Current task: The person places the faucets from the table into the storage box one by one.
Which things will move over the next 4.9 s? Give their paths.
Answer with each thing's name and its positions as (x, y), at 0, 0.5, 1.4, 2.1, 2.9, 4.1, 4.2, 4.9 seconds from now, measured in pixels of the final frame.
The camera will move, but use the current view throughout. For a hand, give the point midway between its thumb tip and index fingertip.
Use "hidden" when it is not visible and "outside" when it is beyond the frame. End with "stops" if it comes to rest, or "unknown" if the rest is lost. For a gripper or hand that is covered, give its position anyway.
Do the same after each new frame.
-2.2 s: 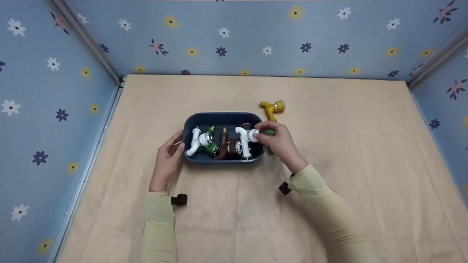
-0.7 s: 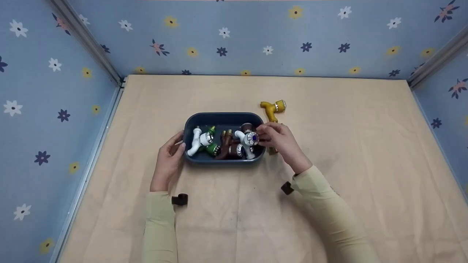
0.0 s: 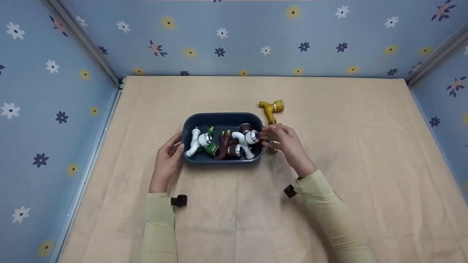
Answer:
right hand: (262, 124) (265, 125) (282, 126) (292, 128) (294, 126) (280, 125) (279, 125) (276, 124)

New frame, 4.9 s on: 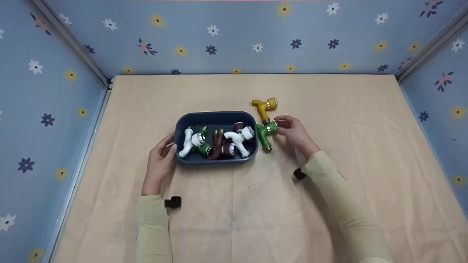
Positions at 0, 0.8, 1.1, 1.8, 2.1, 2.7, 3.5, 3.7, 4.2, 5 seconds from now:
green faucet: (264, 132) (264, 133) (263, 133) (264, 134) (265, 135) (273, 139) (276, 134) (271, 132) (256, 127) (242, 125)
right hand: (269, 122) (269, 122) (271, 121) (270, 123) (271, 125) (280, 128) (285, 125) (280, 122) (264, 118) (251, 116)

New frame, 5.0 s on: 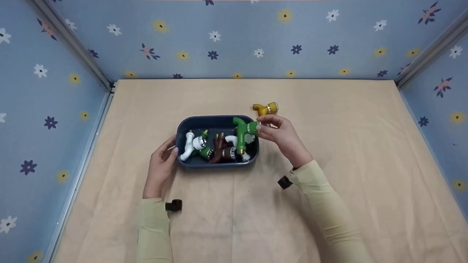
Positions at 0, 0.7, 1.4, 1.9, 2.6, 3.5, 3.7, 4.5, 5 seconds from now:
green faucet: (244, 129) (228, 128) (223, 130) (212, 136) (214, 139) stops
right hand: (252, 120) (235, 120) (227, 122) (218, 130) (222, 124) (234, 121) (238, 119) (258, 112) (273, 110)

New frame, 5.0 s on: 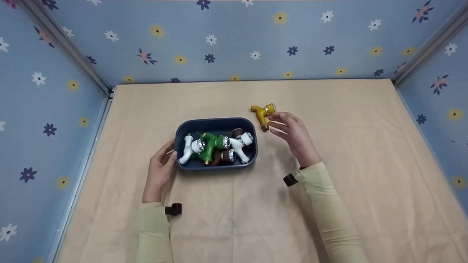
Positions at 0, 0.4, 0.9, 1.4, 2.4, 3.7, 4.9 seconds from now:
yellow faucet: (262, 113) (262, 113) (262, 113) (262, 113) (261, 113) (263, 114) (269, 121)
right hand: (271, 112) (280, 111) (284, 108) (282, 106) (273, 96) (270, 107) (277, 114)

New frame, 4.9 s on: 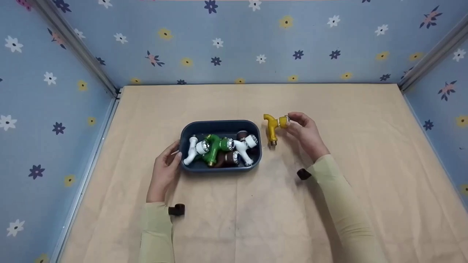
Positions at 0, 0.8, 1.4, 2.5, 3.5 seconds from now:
yellow faucet: (273, 123) (272, 123) (261, 128) (244, 143) (244, 146)
right hand: (282, 117) (281, 116) (272, 121) (252, 135) (253, 140)

